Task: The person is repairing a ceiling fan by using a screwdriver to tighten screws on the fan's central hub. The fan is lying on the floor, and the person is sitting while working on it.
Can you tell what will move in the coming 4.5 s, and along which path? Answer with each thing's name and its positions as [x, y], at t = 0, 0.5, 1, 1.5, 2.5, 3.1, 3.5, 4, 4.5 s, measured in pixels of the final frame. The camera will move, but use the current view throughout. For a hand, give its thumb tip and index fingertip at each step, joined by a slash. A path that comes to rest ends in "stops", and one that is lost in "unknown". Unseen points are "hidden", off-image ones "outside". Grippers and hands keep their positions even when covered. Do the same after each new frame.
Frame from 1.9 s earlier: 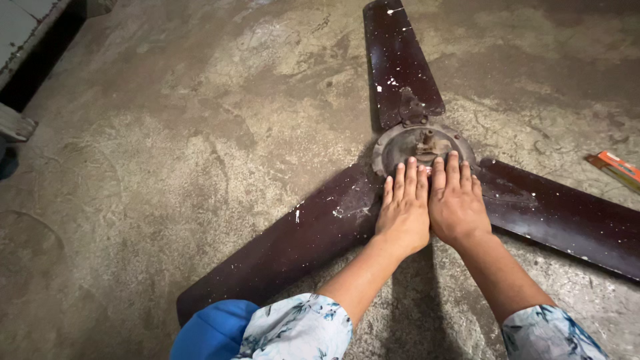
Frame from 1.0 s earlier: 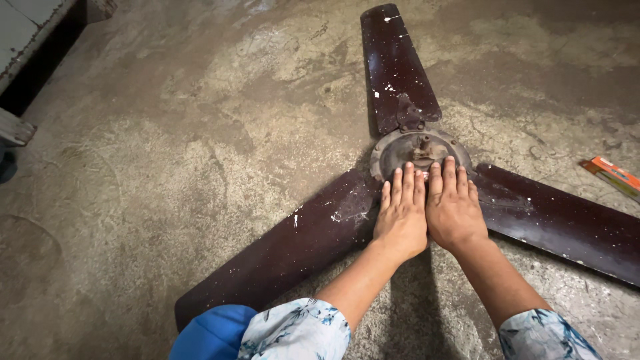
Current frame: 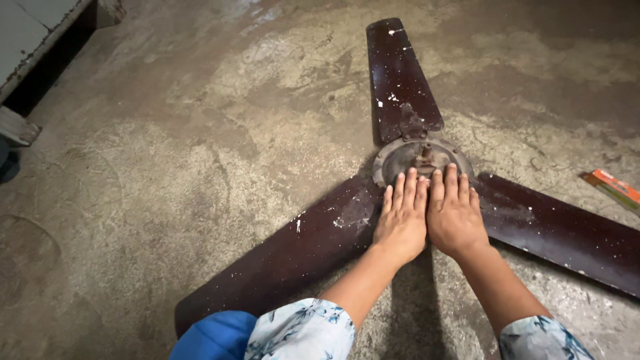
maroon three-blade ceiling fan: [423, 169] [423, 169] [423, 169] [423, 169] [415, 120] [416, 131] [415, 144] [413, 156] [409, 160]
left hand: [417, 217]/[420, 176] [420, 180]/[425, 140] [419, 193]/[420, 140] [471, 177]/[481, 127] [383, 107]/[374, 105] [387, 110]/[370, 108] [388, 122]/[371, 121] [417, 167]/[399, 131] [422, 178]/[401, 134]
right hand: [433, 203]/[441, 171] [434, 160]/[446, 131] [427, 172]/[446, 133] [475, 169]/[502, 135] [441, 106]/[454, 100] [444, 112]/[455, 101] [447, 128]/[455, 122] [407, 135]/[414, 120] [414, 138]/[421, 132]

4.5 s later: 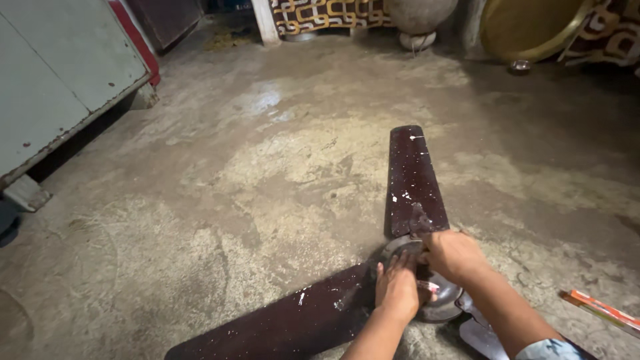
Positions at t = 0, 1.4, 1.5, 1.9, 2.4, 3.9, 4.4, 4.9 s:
maroon three-blade ceiling fan: [422, 279] [436, 280] [435, 280] [428, 279] [440, 277] [428, 287] stops
orange and white screwdriver box: [607, 311] [607, 311] [607, 311] [607, 311] [607, 311] [403, 264] [404, 286] [407, 277]
left hand: [434, 297]/[412, 251] [394, 242]/[348, 217] [384, 243]/[352, 234] [382, 238]/[404, 253] [415, 224]/[429, 239] [396, 262]/[402, 265] [404, 289]/[407, 278] [406, 277]/[407, 266]
right hand: [425, 259]/[431, 253] [434, 242]/[442, 251] [432, 235]/[442, 250] [429, 255]/[429, 247] [432, 248]/[436, 249] [434, 288]/[428, 273] [443, 320]/[432, 307] [462, 310]/[452, 302]

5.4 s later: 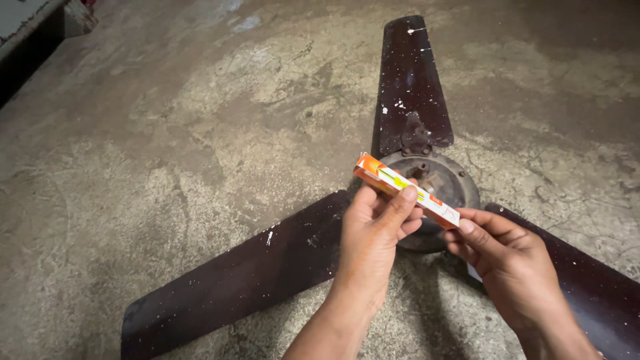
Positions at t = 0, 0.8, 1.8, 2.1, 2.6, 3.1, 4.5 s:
orange and white screwdriver box: [407, 191] [391, 191] [370, 177] [379, 175] [339, 176] [471, 195] outside
clear-handled screwdriver: hidden [454, 218] [435, 220] [435, 225] [447, 211] [543, 212] [518, 232]
left hand: [409, 189]/[411, 183] [379, 184]/[389, 185] [395, 192]/[397, 186] [418, 206]/[408, 184] [375, 188]/[370, 173] [457, 231]/[446, 199] [368, 216]/[363, 202]
right hand: [470, 223]/[456, 215] [472, 225]/[463, 213] [458, 225]/[447, 218] [447, 232]/[435, 223] [493, 222]/[475, 222] [495, 227]/[496, 218] [500, 255]/[499, 247]

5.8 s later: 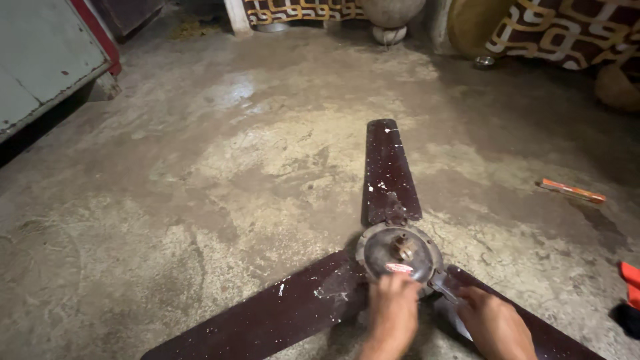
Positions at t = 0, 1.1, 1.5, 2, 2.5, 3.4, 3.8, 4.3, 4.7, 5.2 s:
clear-handled screwdriver: [447, 292] [438, 277] [438, 274] hidden hidden hidden hidden hidden hidden hidden
left hand: [414, 296]/[418, 285] [422, 333]/[419, 286] [421, 330]/[420, 283] stops
right hand: [462, 309]/[462, 293] [450, 269]/[451, 271] [449, 274]/[448, 272] [451, 272]/[449, 274] [454, 275]/[454, 270] [447, 269]/[447, 268] [452, 276]/[455, 283] [444, 268]/[445, 270] [450, 268]/[450, 268] [445, 273]/[449, 271]

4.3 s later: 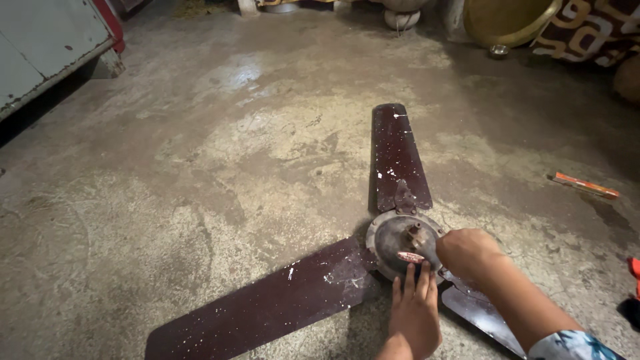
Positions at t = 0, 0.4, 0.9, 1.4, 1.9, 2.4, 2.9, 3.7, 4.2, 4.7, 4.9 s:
left hand: [429, 314]/[428, 272] [428, 318]/[427, 273] [429, 315]/[429, 272] [428, 317]/[429, 271] [427, 317]/[427, 273] [425, 319]/[427, 272] [427, 320]/[426, 273] [414, 267]/[380, 231] [423, 276]/[387, 233] [418, 272]/[386, 233] [421, 277]/[386, 235]
right hand: [453, 258]/[454, 260] [459, 258]/[459, 257] [454, 263]/[457, 261] [460, 257]/[457, 258] [462, 259]/[460, 261] [465, 270]/[464, 258] [463, 263]/[461, 262] [460, 262]/[458, 261] [475, 267]/[469, 259] [470, 267]/[462, 265] [468, 265]/[461, 263]

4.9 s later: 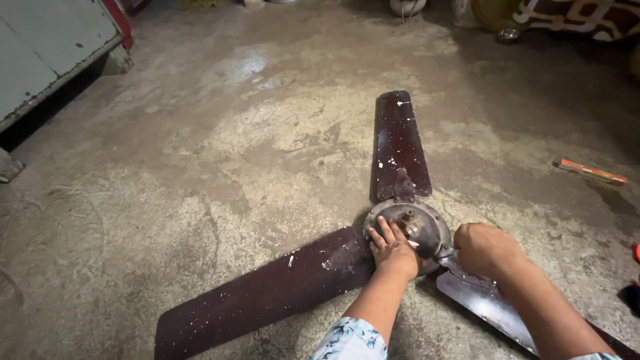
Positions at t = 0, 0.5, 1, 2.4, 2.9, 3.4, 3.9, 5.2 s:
clear-handled screwdriver: [450, 254] [448, 253] [447, 254] [442, 258] [440, 248] [437, 247] stops
right hand: [468, 251]/[462, 248] [466, 249]/[467, 250] [460, 251]/[464, 248] [451, 252]/[457, 251] [435, 257]/[450, 259] [441, 262]/[449, 257] [439, 258]/[447, 258] [435, 263]/[447, 262]

